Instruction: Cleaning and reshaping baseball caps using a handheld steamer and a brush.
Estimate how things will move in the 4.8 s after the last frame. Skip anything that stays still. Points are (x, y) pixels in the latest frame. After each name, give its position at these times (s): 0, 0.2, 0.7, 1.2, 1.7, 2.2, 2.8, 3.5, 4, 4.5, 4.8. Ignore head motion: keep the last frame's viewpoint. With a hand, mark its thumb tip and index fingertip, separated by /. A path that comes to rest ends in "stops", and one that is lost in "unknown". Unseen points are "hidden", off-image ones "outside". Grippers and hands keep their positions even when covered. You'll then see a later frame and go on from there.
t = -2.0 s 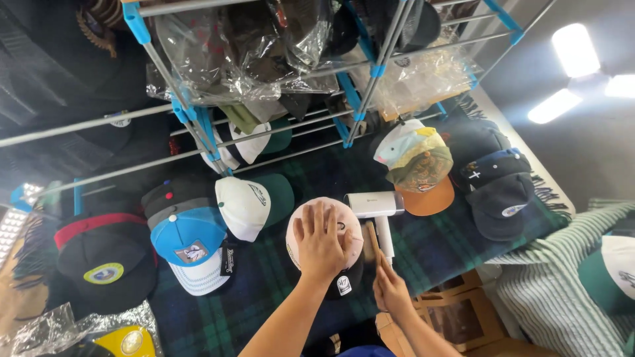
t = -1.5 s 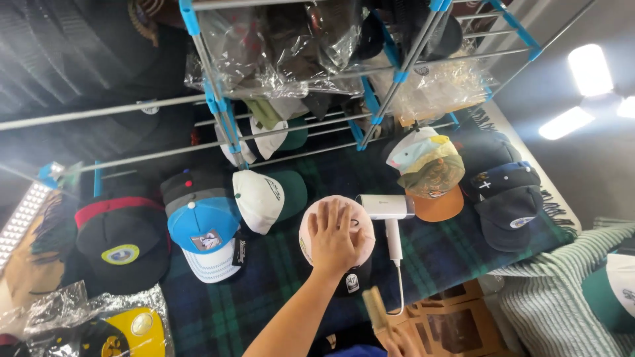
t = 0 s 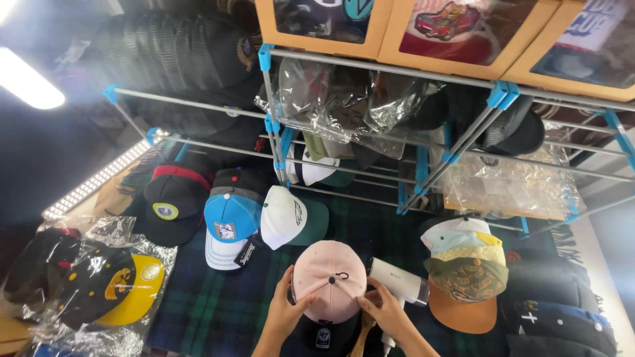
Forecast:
pink cap with black brim: (328, 290) (330, 291) (324, 285) (328, 305) (328, 324) (322, 316) (327, 315) (331, 312) (332, 304) stops
left hand: (315, 294)/(292, 266) (314, 295)/(293, 268) (295, 284)/(287, 254) (292, 291)/(291, 269) (297, 295)/(297, 290) (287, 287)/(293, 285) (292, 283)/(294, 288) (325, 277)/(299, 256) (328, 271)/(303, 252) (319, 273)/(308, 251) (330, 271)/(315, 246)
right hand: (358, 295)/(365, 279) (358, 294)/(365, 276) (370, 285)/(374, 263) (389, 293)/(382, 292) (394, 320)/(385, 322) (375, 308)/(368, 310) (371, 298)/(367, 306) (371, 295)/(364, 299) (334, 287)/(341, 263) (334, 282)/(341, 266) (336, 278)/(341, 267)

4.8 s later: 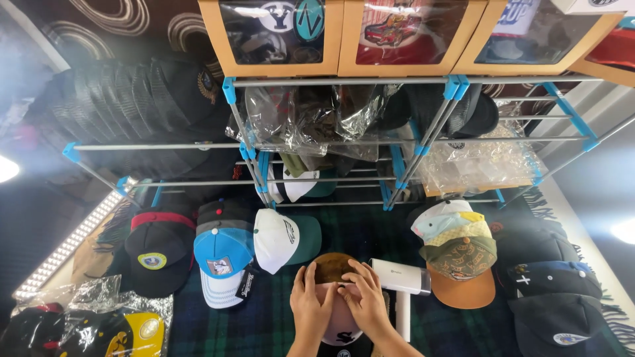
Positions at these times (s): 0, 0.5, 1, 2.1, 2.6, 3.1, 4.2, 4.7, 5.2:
pink cap with black brim: (339, 317) (337, 315) (337, 309) (340, 325) (360, 300) (389, 274) (320, 212) (297, 236) (290, 234)
left hand: (333, 283)/(313, 262) (330, 277)/(316, 259) (313, 276)/(317, 263) unknown
right hand: (340, 288)/(343, 276) (338, 281)/(341, 271) (354, 275)/(350, 262) (378, 310)/(374, 313) (406, 287)/(390, 281) (433, 265)/(420, 261) (367, 225)/(362, 209) (334, 222)/(338, 219) (326, 226)/(328, 216)

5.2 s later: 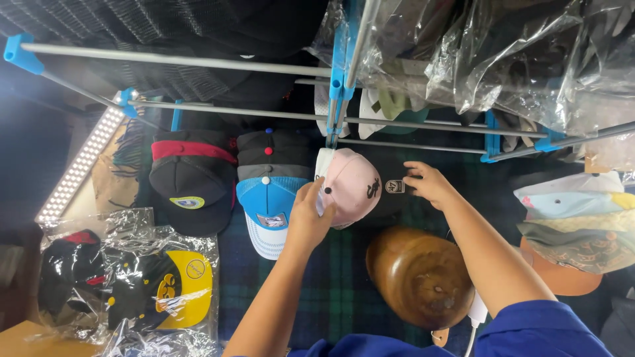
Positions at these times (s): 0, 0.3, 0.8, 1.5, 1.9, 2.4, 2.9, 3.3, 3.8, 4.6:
wooden brush: (440, 337) (440, 337) (440, 337) (440, 337) (440, 337) (440, 337) (440, 337) (440, 337) (440, 337) (497, 287)
olive green cap with tan brim: (573, 258) (573, 258) (568, 253) (553, 305) (490, 299) (419, 285) (408, 279) (412, 284) (408, 274) (401, 273)
left hand: (334, 205)/(322, 179) (341, 216)/(339, 201) (556, 293)/(556, 283) outside/(628, 316) (548, 330)/(530, 303) (420, 240)/(421, 228) (452, 241)/(446, 235) (414, 232)/(410, 230) (385, 322)/(369, 272) (390, 313)/(363, 272)
right hand: (403, 178)/(405, 162) (414, 178)/(415, 164) (571, 283)/(565, 274) (592, 307)/(595, 293) (551, 285)/(547, 274) (467, 327)/(463, 310) (422, 330)/(427, 313) (438, 330)/(440, 317) (433, 329)/(453, 298) (485, 305)/(486, 280)

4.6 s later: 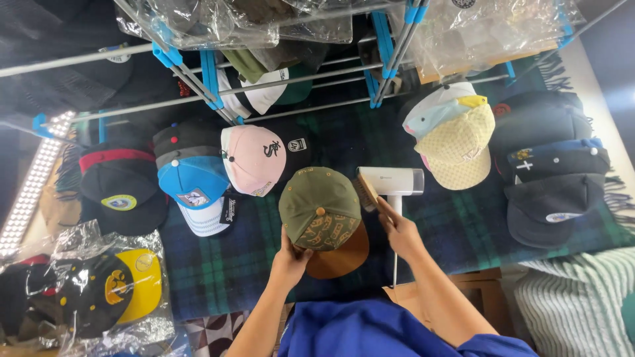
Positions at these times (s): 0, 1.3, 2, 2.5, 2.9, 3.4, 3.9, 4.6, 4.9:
wooden brush: (369, 192) (309, 156) (281, 218) (280, 218) (299, 169) (374, 257) (372, 190) (381, 237) (355, 177)
olive green cap with tan brim: (323, 219) (324, 213) (332, 223) (335, 228) (333, 218) (326, 218) (328, 219) (347, 205) (347, 215)
left hand: (311, 250)/(283, 223) (324, 247)/(283, 220) (317, 257)/(299, 235) (316, 263)/(313, 258) (311, 265)/(310, 262) (313, 255)/(312, 251) (321, 257)/(313, 249) (353, 209)/(357, 200) (341, 194)/(340, 176)
right hand: (380, 218)/(378, 198) (332, 161)/(323, 154) (278, 210)/(282, 208) (269, 213)/(279, 209) (302, 171)/(304, 167) (380, 277)/(384, 256) (380, 214)/(378, 195) (398, 257)/(393, 234) (368, 201)/(365, 184)

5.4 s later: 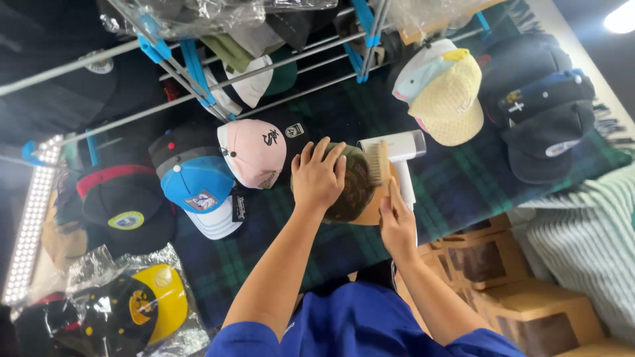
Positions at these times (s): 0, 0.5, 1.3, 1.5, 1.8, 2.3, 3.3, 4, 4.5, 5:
wooden brush: (380, 169) (356, 196) (384, 188) (360, 141) (369, 211) (401, 170) (362, 140) (371, 232) (371, 174) (275, 176)
olive green cap with tan brim: (347, 186) (354, 185) (350, 179) (350, 183) (342, 178) (349, 176) (359, 177) (353, 179) (333, 184) (302, 193)
left hand: (341, 157)/(342, 144) (317, 152)/(321, 141) (328, 162)/(326, 146) (337, 166)/(326, 148) (341, 166)/(327, 144) (343, 167)/(328, 145) (341, 165)/(330, 145) (336, 164)/(327, 145) (301, 175)/(296, 158) (320, 232)/(305, 209)
right hand: (381, 204)/(385, 183) (361, 224)/(358, 205) (379, 216)/(386, 197) (373, 165)/(370, 147) (367, 246)/(375, 225) (394, 205)/(400, 188) (376, 166)/(368, 149) (378, 264)/(371, 247) (395, 202)/(393, 185) (331, 181)/(331, 178)

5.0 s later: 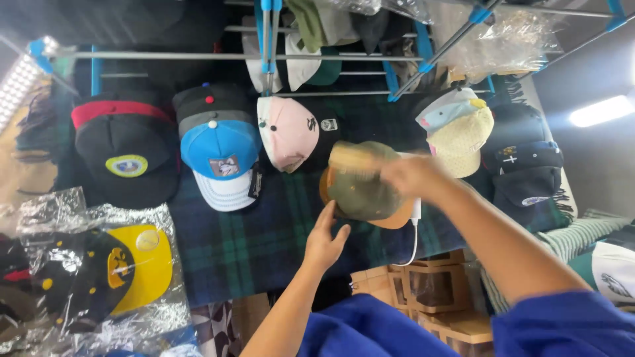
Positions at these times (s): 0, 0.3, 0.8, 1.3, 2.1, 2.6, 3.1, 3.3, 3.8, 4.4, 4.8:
wooden brush: (357, 159) (377, 156) (405, 152) (433, 243) (457, 214) stops
olive green cap with tan brim: (369, 188) (369, 188) (369, 188) (391, 180) (386, 187) (386, 191) (391, 188) (388, 187) (385, 191) (380, 197) (372, 197)
white handheld steamer: (417, 203) (417, 203) (417, 203) (417, 203) (474, 150) (541, 146) (546, 127) (533, 126) (451, 107) (393, 120) (337, 126)
left hand: (346, 229)/(332, 203) (364, 251)/(356, 228) (362, 247)/(349, 224) (379, 224)/(377, 225) (324, 211)/(332, 217) (340, 225)/(336, 240) (347, 222)/(344, 231) (346, 221)/(346, 231) (350, 222)/(350, 228) (348, 221)/(346, 222) (351, 225)/(349, 220)
right hand: (386, 180)/(381, 177) (340, 213)/(345, 208) (413, 173)/(407, 165) (440, 269)/(433, 267) (397, 199)/(404, 191) (438, 207)/(433, 196) (447, 184)/(445, 164) (455, 176)/(448, 148) (435, 142)/(422, 121) (427, 128)/(400, 104) (382, 124)/(360, 106)

